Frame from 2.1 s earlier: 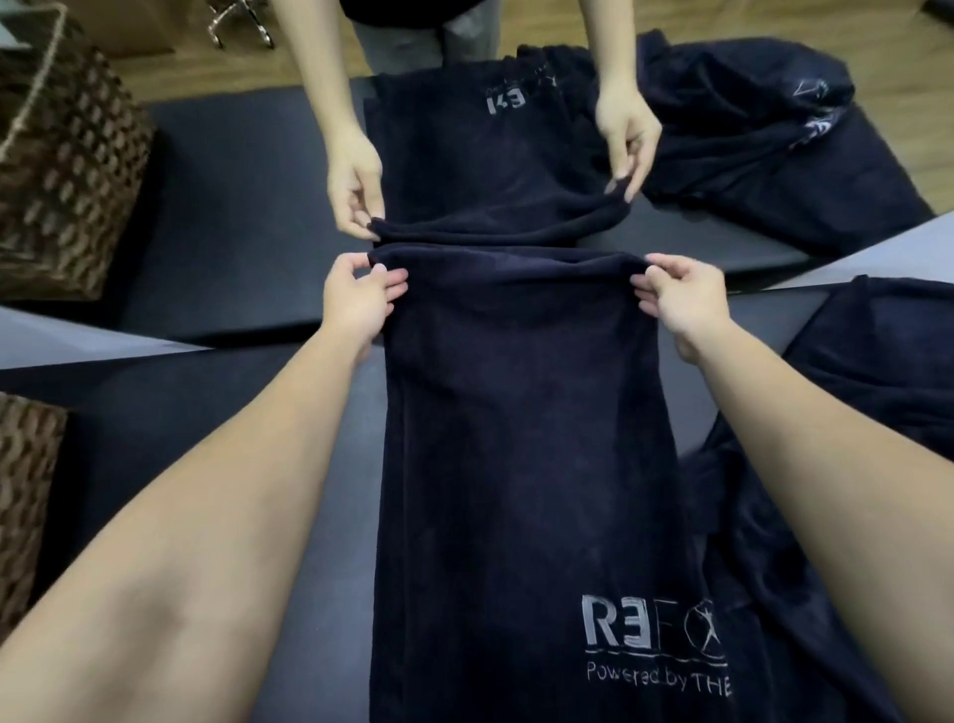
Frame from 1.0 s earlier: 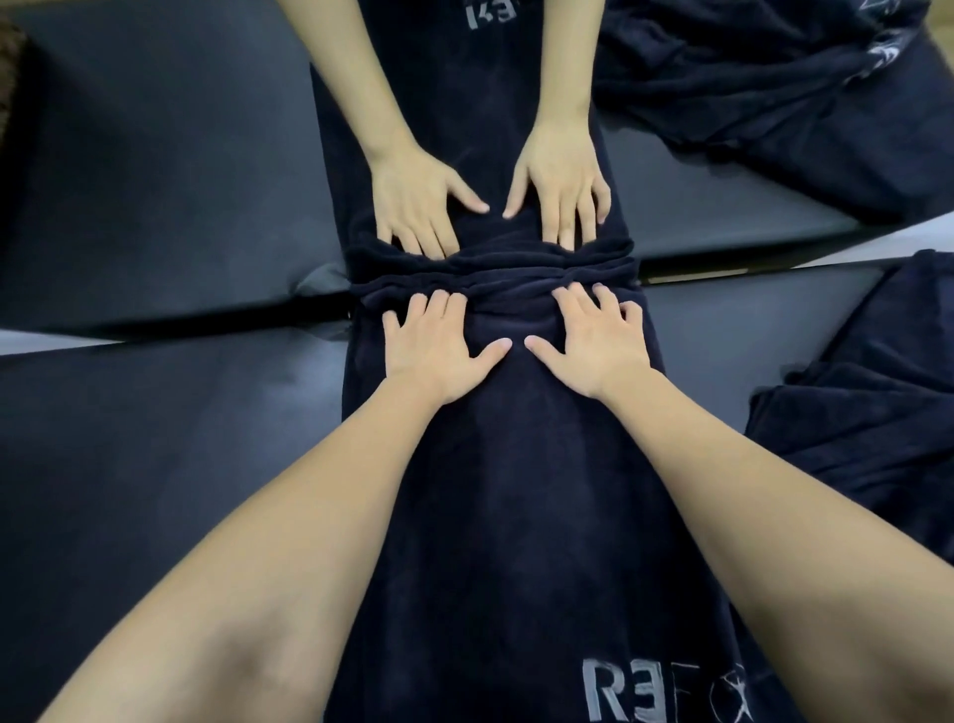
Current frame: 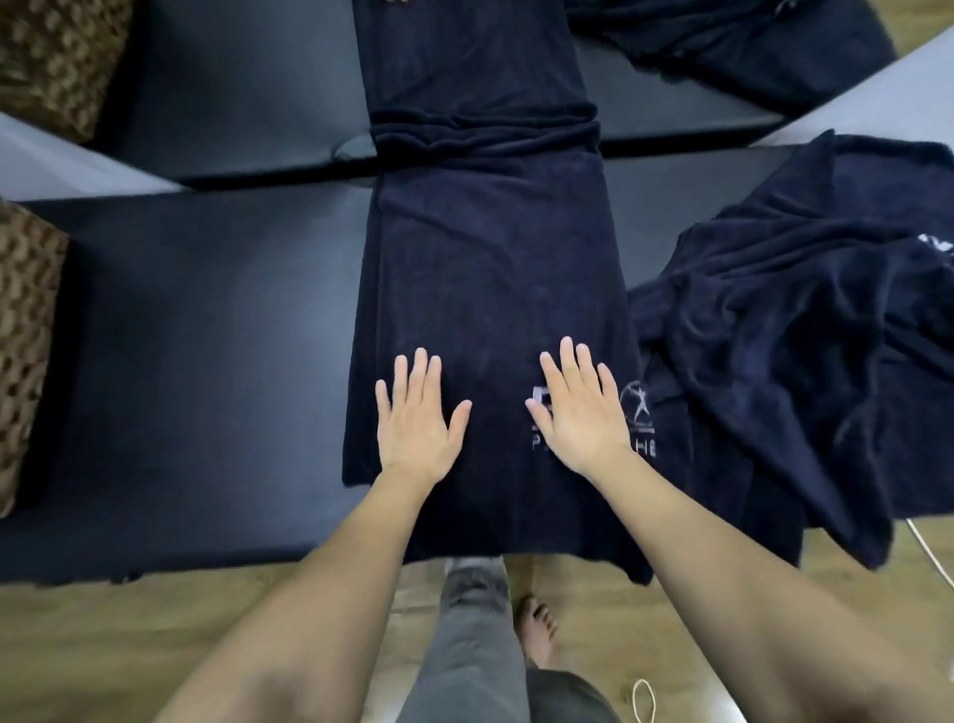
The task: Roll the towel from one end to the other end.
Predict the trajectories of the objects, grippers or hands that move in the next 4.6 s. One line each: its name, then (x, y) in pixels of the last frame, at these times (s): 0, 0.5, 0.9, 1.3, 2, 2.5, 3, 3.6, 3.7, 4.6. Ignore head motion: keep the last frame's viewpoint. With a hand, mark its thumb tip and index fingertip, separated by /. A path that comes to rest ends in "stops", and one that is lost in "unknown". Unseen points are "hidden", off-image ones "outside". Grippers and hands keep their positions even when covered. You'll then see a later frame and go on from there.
navy towel with white logo: (499, 350) (501, 372) (491, 382) (487, 377) (493, 392) (499, 392) (496, 365) (492, 357) (490, 351) (490, 359)
left hand: (459, 408)/(423, 367) (430, 496)/(374, 473) (341, 480)/(338, 510) (389, 481)/(327, 456) (405, 518)/(402, 576) (427, 535)/(427, 551) (374, 493)/(380, 478) (466, 519)/(452, 454) (459, 515)/(452, 449) (442, 476)/(421, 490)
right hand: (540, 407)/(557, 363) (578, 518)/(620, 485) (606, 514)/(658, 501) (621, 512)/(632, 522) (629, 524)/(635, 523) (630, 533)/(632, 520) (655, 485)/(646, 475) (566, 525)/(569, 472) (568, 519)/(571, 461) (591, 477)/(599, 483)

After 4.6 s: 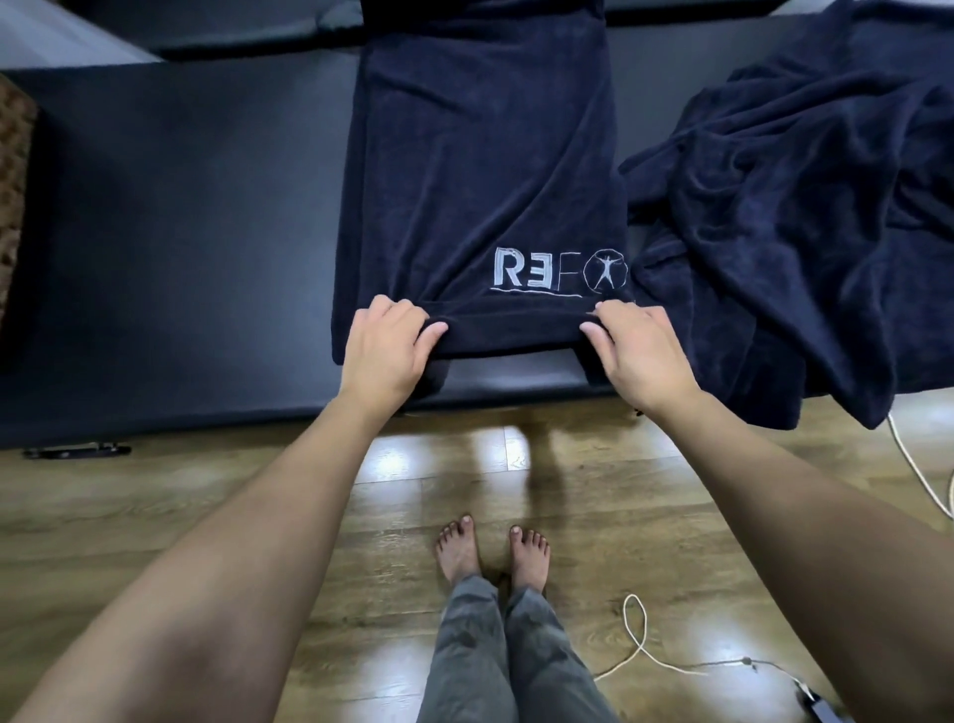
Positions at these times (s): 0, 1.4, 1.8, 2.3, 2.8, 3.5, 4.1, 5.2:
left hand: (435, 321)/(414, 344) (423, 362)/(385, 334) (358, 326)/(357, 344) (482, 382)/(439, 302) (452, 391)/(417, 343) (418, 307)/(413, 322) (432, 333)/(399, 320) (418, 301)/(405, 342)
right hand: (589, 326)/(597, 335) (549, 366)/(585, 342) (552, 370)/(584, 346) (553, 373)/(582, 347) (558, 363)/(581, 344) (549, 312)/(574, 323) (543, 308)/(572, 325) (552, 296)/(572, 311)

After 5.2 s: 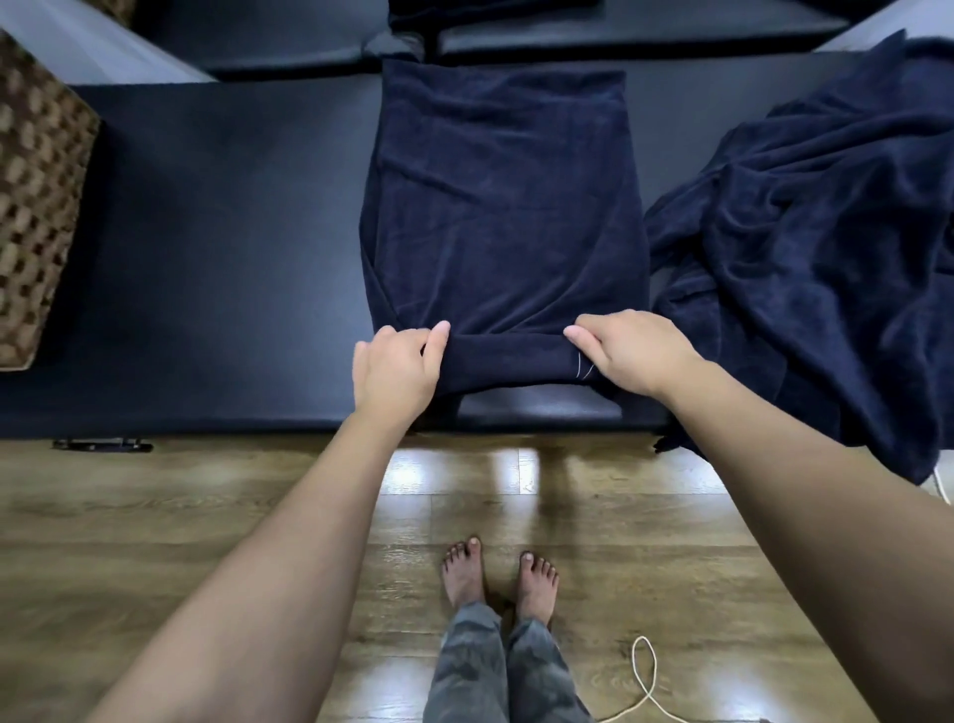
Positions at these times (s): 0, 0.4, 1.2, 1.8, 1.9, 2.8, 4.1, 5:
navy towel with white logo: (507, 239) (503, 238) (502, 228) (501, 213) (499, 211) (492, 193) (497, 183) (494, 171)
left hand: (437, 323)/(422, 362) (475, 372)/(453, 347) (456, 297)/(440, 330) (479, 298)/(451, 303) (474, 281)/(447, 305) (495, 274)/(459, 274) (505, 180)/(476, 222) (482, 149)/(466, 189)
right hand: (573, 326)/(593, 342) (571, 329)/(601, 332) (558, 324)/(596, 331) (561, 281)/(592, 290) (562, 275)/(590, 279) (547, 231)/(573, 260) (549, 217)/(570, 219) (534, 205)/(558, 192)

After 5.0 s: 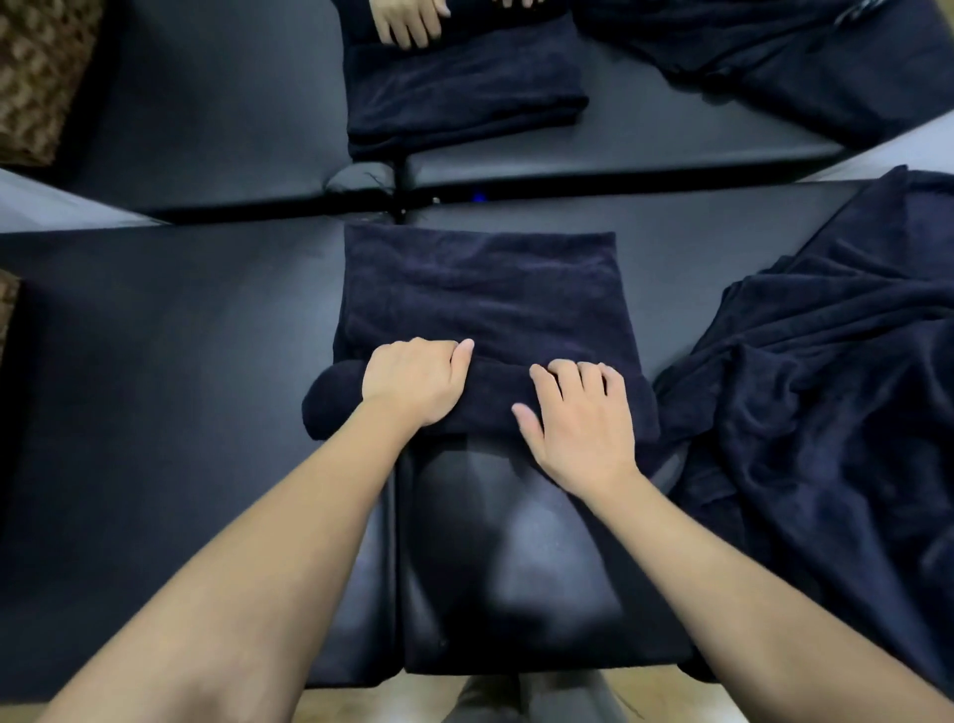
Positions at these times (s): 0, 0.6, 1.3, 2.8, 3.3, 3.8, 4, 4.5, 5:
navy towel with white logo: (480, 355) (479, 346) (478, 329) (482, 276) (483, 258) (482, 247) (480, 239) (482, 279) (469, 307)
left hand: (465, 336)/(449, 367) (480, 359)/(448, 366) (480, 344)/(455, 326) (473, 257)/(463, 266) (472, 206)/(456, 246) (469, 235)/(467, 217) (473, 217)/(465, 211) (501, 232)/(473, 259) (459, 333)/(462, 256)
right hand: (527, 400)/(553, 374) (519, 334)/(549, 356) (513, 301)/(538, 329) (506, 243)/(527, 268) (499, 244)/(515, 232) (500, 203)/(522, 235) (496, 190)/(512, 222) (504, 229)/(519, 267) (467, 290)/(484, 276)

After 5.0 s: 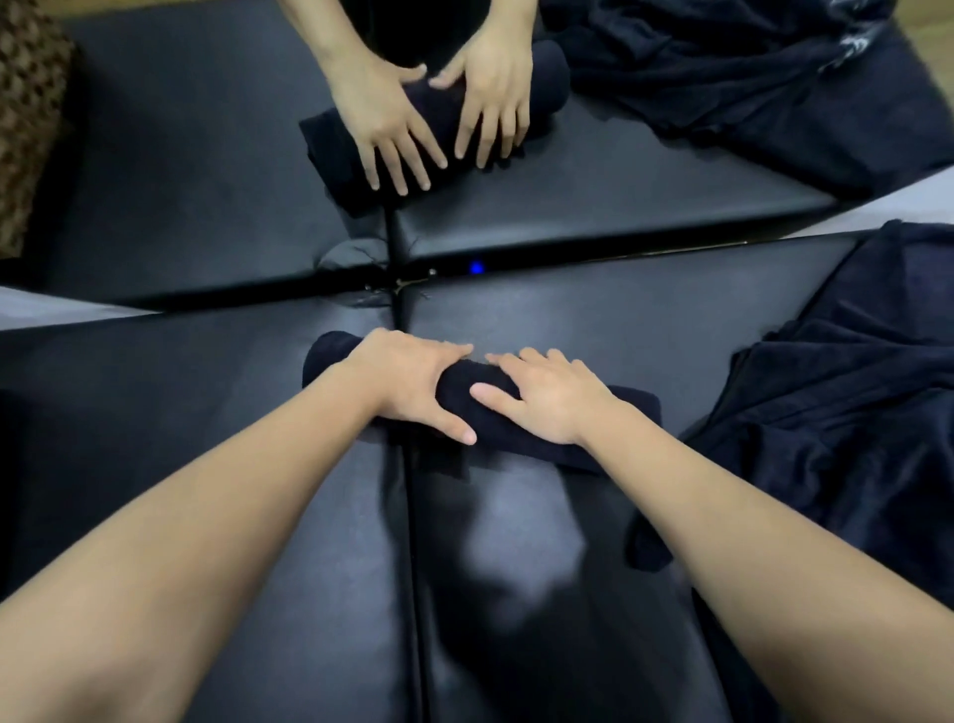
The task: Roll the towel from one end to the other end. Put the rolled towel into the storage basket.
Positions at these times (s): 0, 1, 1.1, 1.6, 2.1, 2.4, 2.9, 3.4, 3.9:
navy towel with white logo: (480, 402) (477, 466) (479, 474) (466, 443) (301, 611) outside hidden hidden hidden
left hand: (474, 440)/(468, 344) (472, 475)/(433, 408) (468, 460)/(421, 390) (329, 306)/(394, 320) unknown
right hand: (479, 392)/(491, 362) (487, 505)/(522, 448) (483, 503)/(522, 459) (467, 485)/(486, 438) outside/(316, 586) unknown

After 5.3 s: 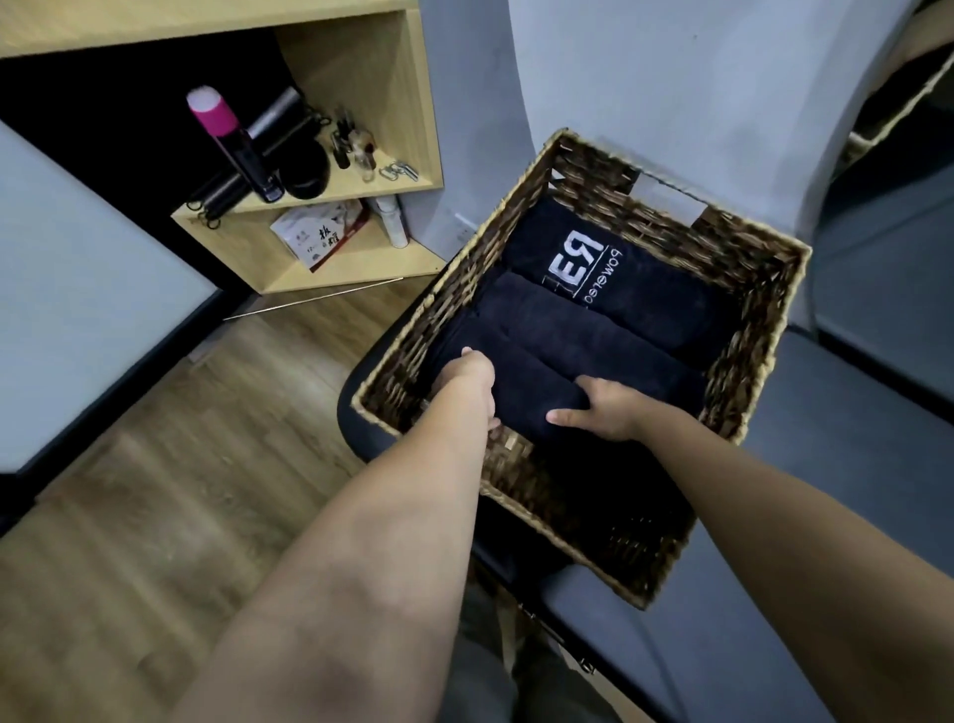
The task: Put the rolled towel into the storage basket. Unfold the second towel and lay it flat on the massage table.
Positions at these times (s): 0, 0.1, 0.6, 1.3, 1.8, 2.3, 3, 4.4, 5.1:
navy towel with white logo: (537, 405) (537, 405) (551, 414) (561, 405) (554, 407) (551, 406) (553, 423) hidden hidden
left hand: (466, 352)/(467, 378) (468, 349)/(454, 379) (534, 345)/(489, 313) (489, 397)/(514, 341) (470, 390)/(494, 340) (473, 391)/(494, 345) (653, 260)/(684, 169) outside outside
right hand: (545, 412)/(575, 383) (545, 413)/(573, 387) (567, 431)/(596, 389) (632, 440)/(621, 375) (637, 458)/(647, 425) (635, 446)/(629, 437) (677, 322)/(771, 260) outside outside

